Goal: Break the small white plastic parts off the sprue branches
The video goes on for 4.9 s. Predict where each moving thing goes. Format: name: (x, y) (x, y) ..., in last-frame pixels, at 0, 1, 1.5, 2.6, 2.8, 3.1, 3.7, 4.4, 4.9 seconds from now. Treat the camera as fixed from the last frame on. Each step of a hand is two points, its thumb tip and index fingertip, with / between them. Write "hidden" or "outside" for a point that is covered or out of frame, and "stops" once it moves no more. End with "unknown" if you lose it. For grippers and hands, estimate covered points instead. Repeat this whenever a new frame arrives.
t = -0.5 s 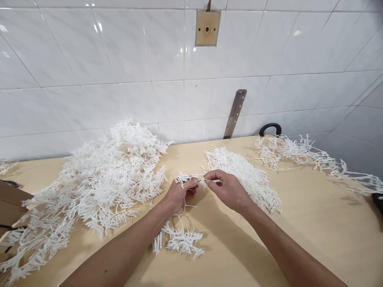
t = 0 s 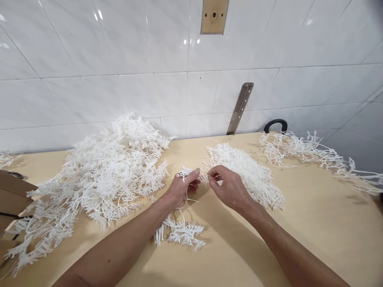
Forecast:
white plastic sprue branch: (182, 212) (180, 214) (180, 211) (183, 204) (182, 205) (181, 206) (181, 205) (184, 206) (185, 209)
right hand: (213, 179)/(210, 180) (211, 183)/(207, 181) (208, 181)/(204, 181) (221, 169)/(221, 170) (212, 170)/(211, 170) (204, 177)/(204, 175) (204, 179)/(203, 181) (204, 183)/(204, 185) (203, 184)/(204, 184)

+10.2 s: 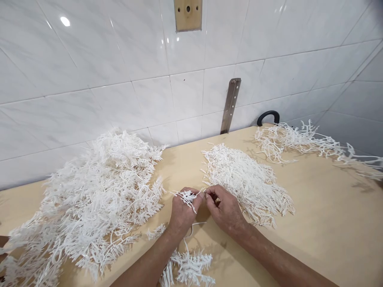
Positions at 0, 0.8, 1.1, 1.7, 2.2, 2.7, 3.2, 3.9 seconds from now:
right hand: (208, 196)/(206, 197) (209, 195)/(207, 199) (207, 195)/(207, 200) (208, 194)/(207, 197) (210, 191)/(209, 195) (216, 187)/(217, 189) (204, 191)/(204, 200) (206, 193)/(210, 203)

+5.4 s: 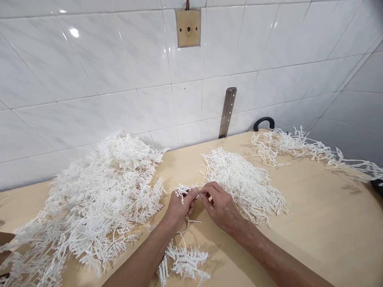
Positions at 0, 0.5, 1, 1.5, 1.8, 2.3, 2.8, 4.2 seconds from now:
right hand: (204, 194)/(201, 196) (206, 197)/(204, 201) (206, 197)/(204, 202) (202, 196)/(199, 194) (199, 196)/(198, 196) (202, 195)/(199, 197) (203, 197)/(204, 203) (210, 193)/(211, 195)

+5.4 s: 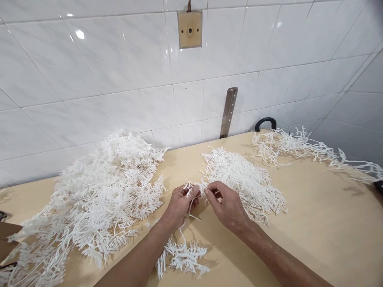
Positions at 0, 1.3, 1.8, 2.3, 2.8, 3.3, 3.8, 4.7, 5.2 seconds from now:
left hand: (201, 186)/(198, 198) (203, 193)/(204, 192) (201, 191)/(199, 194) (198, 190)/(196, 189) (196, 192)/(201, 190) (201, 195)/(204, 190) (200, 189)/(199, 191) (202, 192)/(202, 192) (200, 191)/(197, 198)
right hand: (207, 190)/(208, 194) (208, 190)/(208, 194) (206, 193)/(203, 196) (202, 193)/(202, 196) (204, 189)/(208, 197) (204, 191)/(202, 189) (202, 197)/(197, 186) (206, 197)/(197, 190) (208, 187)/(205, 188)

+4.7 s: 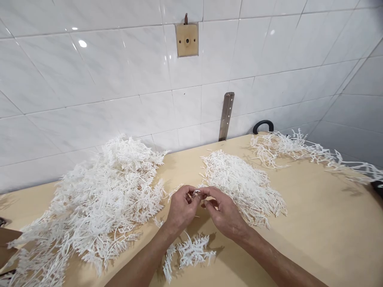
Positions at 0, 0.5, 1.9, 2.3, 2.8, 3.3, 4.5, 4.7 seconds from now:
white plastic sprue branch: (185, 230) (184, 229) (180, 226) (179, 221) (181, 223) (185, 231) stops
left hand: (202, 195)/(201, 195) (200, 194)/(197, 201) (192, 190)/(190, 195) (186, 184)/(182, 191) (193, 190)/(190, 194) (194, 195)/(195, 199) stops
right hand: (206, 200)/(197, 193) (207, 190)/(205, 191) (203, 198)/(203, 197) (203, 205)/(196, 202) (217, 189)/(213, 182) (201, 191)/(200, 195) (202, 193)/(201, 194) (202, 192)/(203, 197)

